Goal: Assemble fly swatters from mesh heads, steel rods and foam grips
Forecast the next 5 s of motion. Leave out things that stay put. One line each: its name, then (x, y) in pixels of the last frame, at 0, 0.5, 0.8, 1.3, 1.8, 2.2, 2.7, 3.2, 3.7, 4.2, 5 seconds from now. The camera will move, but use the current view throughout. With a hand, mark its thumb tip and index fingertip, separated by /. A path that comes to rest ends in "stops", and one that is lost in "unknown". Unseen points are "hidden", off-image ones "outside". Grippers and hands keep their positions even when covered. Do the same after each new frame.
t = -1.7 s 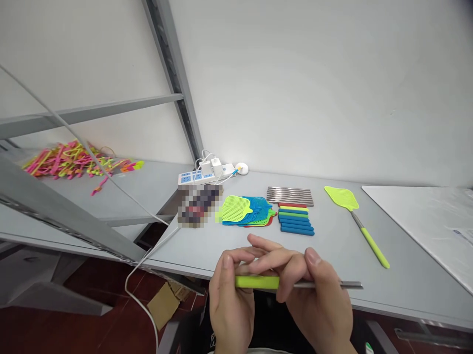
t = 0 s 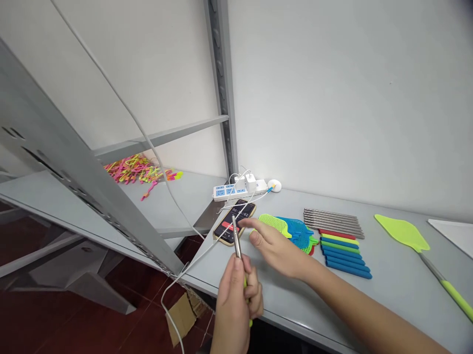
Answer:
lime green foam grip: (247, 300) (239, 292) hidden hidden hidden hidden hidden hidden outside outside outside
telescopic steel rod: (236, 239) (233, 244) (234, 242) (249, 243) (328, 284) (358, 303) (380, 315) (413, 321) outside outside outside
lime green mesh swatter head: (274, 224) (257, 231) (258, 229) (269, 213) (396, 238) (431, 254) (462, 267) outside outside hidden hidden
left hand: (241, 257)/(251, 276) (235, 256)/(244, 286) (236, 256)/(243, 284) (249, 261)/(263, 284) (332, 303)/(331, 317) (364, 325)/(359, 342) (388, 338)/outside (419, 342)/outside outside unknown
right hand: (245, 232)/(236, 225) (249, 247)/(255, 208) (249, 245)/(254, 211) (280, 217)/(271, 215) outside/(472, 259) outside outside outside outside outside outside

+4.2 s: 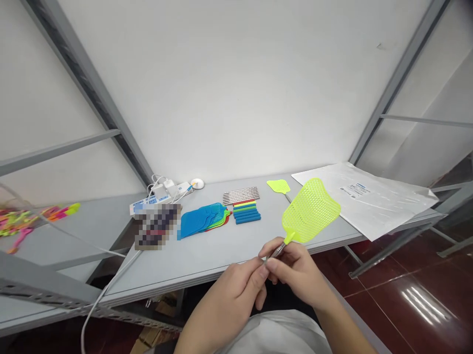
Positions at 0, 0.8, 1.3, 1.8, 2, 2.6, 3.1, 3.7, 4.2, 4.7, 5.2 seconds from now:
lime green foam grip: (254, 276) (248, 265) (241, 243) (239, 238) (239, 238) hidden hidden hidden hidden (342, 238) (329, 238)
telescopic steel rod: (275, 253) (274, 243) hidden hidden hidden hidden hidden (234, 249) (219, 261) (238, 265) (212, 285)
lime green mesh swatter head: (311, 210) (328, 203) (249, 186) (239, 188) (237, 186) (245, 188) (204, 193) (183, 245) (96, 272) (25, 329) hidden
left hand: (268, 267)/(271, 294) (216, 234)/(233, 230) (250, 213)/(262, 217) (245, 211)/(255, 214) (242, 209)/(251, 212) (247, 211)/(256, 214) (228, 213)/(239, 211) (216, 245)/(228, 240) (136, 268)/(162, 264) (138, 297)/(172, 275) (122, 324)/(168, 308)
right hand: (267, 257)/(264, 258) (271, 239)/(265, 248) (242, 220)/(235, 227) (238, 219)/(229, 226) (237, 217)/(229, 223) (240, 219)/(236, 228) (228, 221)/(222, 224) (236, 252)/(226, 253) (264, 257)/(260, 263) (293, 254)/(291, 249) (286, 251)/(290, 256)

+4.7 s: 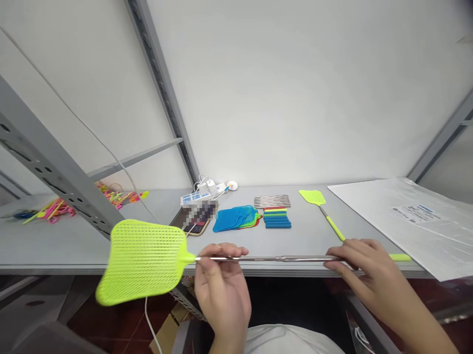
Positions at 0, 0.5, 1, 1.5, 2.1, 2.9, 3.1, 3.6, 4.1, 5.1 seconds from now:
lime green foam grip: (392, 258) (374, 255) (362, 243) (354, 266) hidden hidden hidden hidden hidden hidden
telescopic steel rod: (273, 259) (252, 273) (180, 284) (124, 319) (186, 289) (207, 269) (217, 269) (273, 246) (269, 247) (338, 210)
lime green mesh swatter head: (143, 261) (29, 295) outside hidden hidden hidden (21, 305) (179, 242) (185, 237) (327, 194)
left hand: (203, 260)/(223, 251) (197, 273)/(224, 274) (24, 306)/(60, 313) (141, 302)/(183, 308) (109, 298)/(134, 315) (124, 282)/(152, 284) (69, 298)/(103, 287) (230, 242)/(248, 235) (192, 242)/(208, 230) (285, 230)/(288, 226)
right hand: (329, 264)/(327, 259) (321, 259)/(325, 266) (316, 252)/(319, 258) (274, 276)/(282, 276) (305, 250)/(303, 250) (352, 240)/(348, 235) (363, 238)/(359, 232) (329, 250)/(324, 246) (316, 254)/(310, 250) (340, 217)/(341, 220)

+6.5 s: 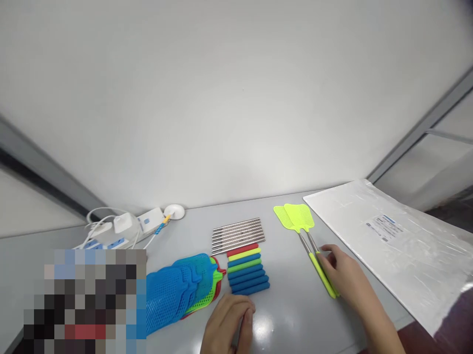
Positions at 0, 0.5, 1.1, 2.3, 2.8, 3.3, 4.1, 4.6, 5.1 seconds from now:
telescopic steel rod: (236, 223) (233, 230) (233, 210) (321, 268) (261, 273) (278, 267) (289, 281) (281, 353) outside
blue foam grip: (251, 289) (251, 289) (251, 289) outside (247, 338) (256, 329) (258, 326) outside outside
left hand: (247, 313)/(257, 318) (247, 324)/(255, 329) (245, 321)/(252, 323) outside (248, 344)/(252, 353) (256, 337)/(261, 336) (261, 333)/outside outside outside
right hand: (320, 254)/(321, 253) (238, 228)/(239, 232) (233, 214)/(233, 214) (316, 266)/(316, 281) (249, 274)/(250, 293) (265, 263)/(263, 284) (284, 269)/(283, 301) (300, 285)/(305, 325) outside

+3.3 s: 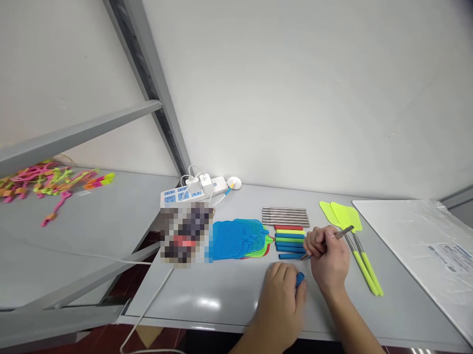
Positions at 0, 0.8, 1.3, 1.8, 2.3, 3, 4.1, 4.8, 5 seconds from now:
telescopic steel rod: (331, 240) (365, 257) (366, 309) hidden (276, 316) (225, 277) (205, 288) outside outside
blue foam grip: (299, 280) (303, 280) (313, 308) outside (269, 353) (226, 312) hidden outside outside
blue mesh swatter head: (228, 240) (228, 240) (228, 240) (228, 240) (228, 240) (228, 240) (253, 230) (370, 306) (394, 334)
left hand: (302, 283)/(305, 285) (307, 282)/(303, 296) (330, 308)/(325, 325) (227, 285)/(258, 295) (212, 290)/(245, 306) (220, 300)/(236, 303) (208, 299)/(220, 300) outside outside
right hand: (326, 229)/(322, 244) (348, 236)/(345, 256) (370, 245)/(372, 272) (400, 270)/(381, 317) (330, 257)/(316, 299) (237, 249)/(222, 247) (240, 252)/(254, 202) (421, 337)/(388, 310) outside/(406, 340)

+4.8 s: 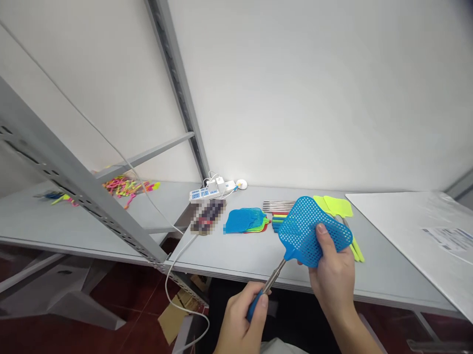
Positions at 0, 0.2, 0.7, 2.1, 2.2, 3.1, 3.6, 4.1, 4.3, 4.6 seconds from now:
telescopic steel rod: (275, 275) (283, 292) (299, 330) (296, 291) (297, 284) (334, 264) (283, 279) (274, 271) (291, 275) (302, 265)
blue foam grip: (255, 305) (259, 323) hidden hidden (207, 315) (261, 253) (208, 288) (156, 286) (176, 282) (182, 255)
blue mesh swatter head: (312, 231) (323, 242) (334, 259) (374, 258) (375, 257) outside (368, 272) (423, 265) (445, 275) outside
left hand: (267, 293)/(273, 298) (276, 312)/(280, 316) (288, 343)/outside (262, 307)/(258, 325) (260, 298)/(260, 305) (287, 305)/(291, 297) (276, 273)/(275, 301) (229, 264)/(229, 292) (244, 266)/(246, 295) (238, 253)/(236, 277)
right hand: (319, 225)/(314, 225) (329, 243)/(323, 239) (329, 285)/(337, 306) (335, 272)/(326, 272) (336, 268)/(327, 268) (381, 268)/(365, 266) (321, 273)/(308, 273) (383, 262)/(369, 261) (339, 269)/(327, 264) (341, 265)/(331, 266)

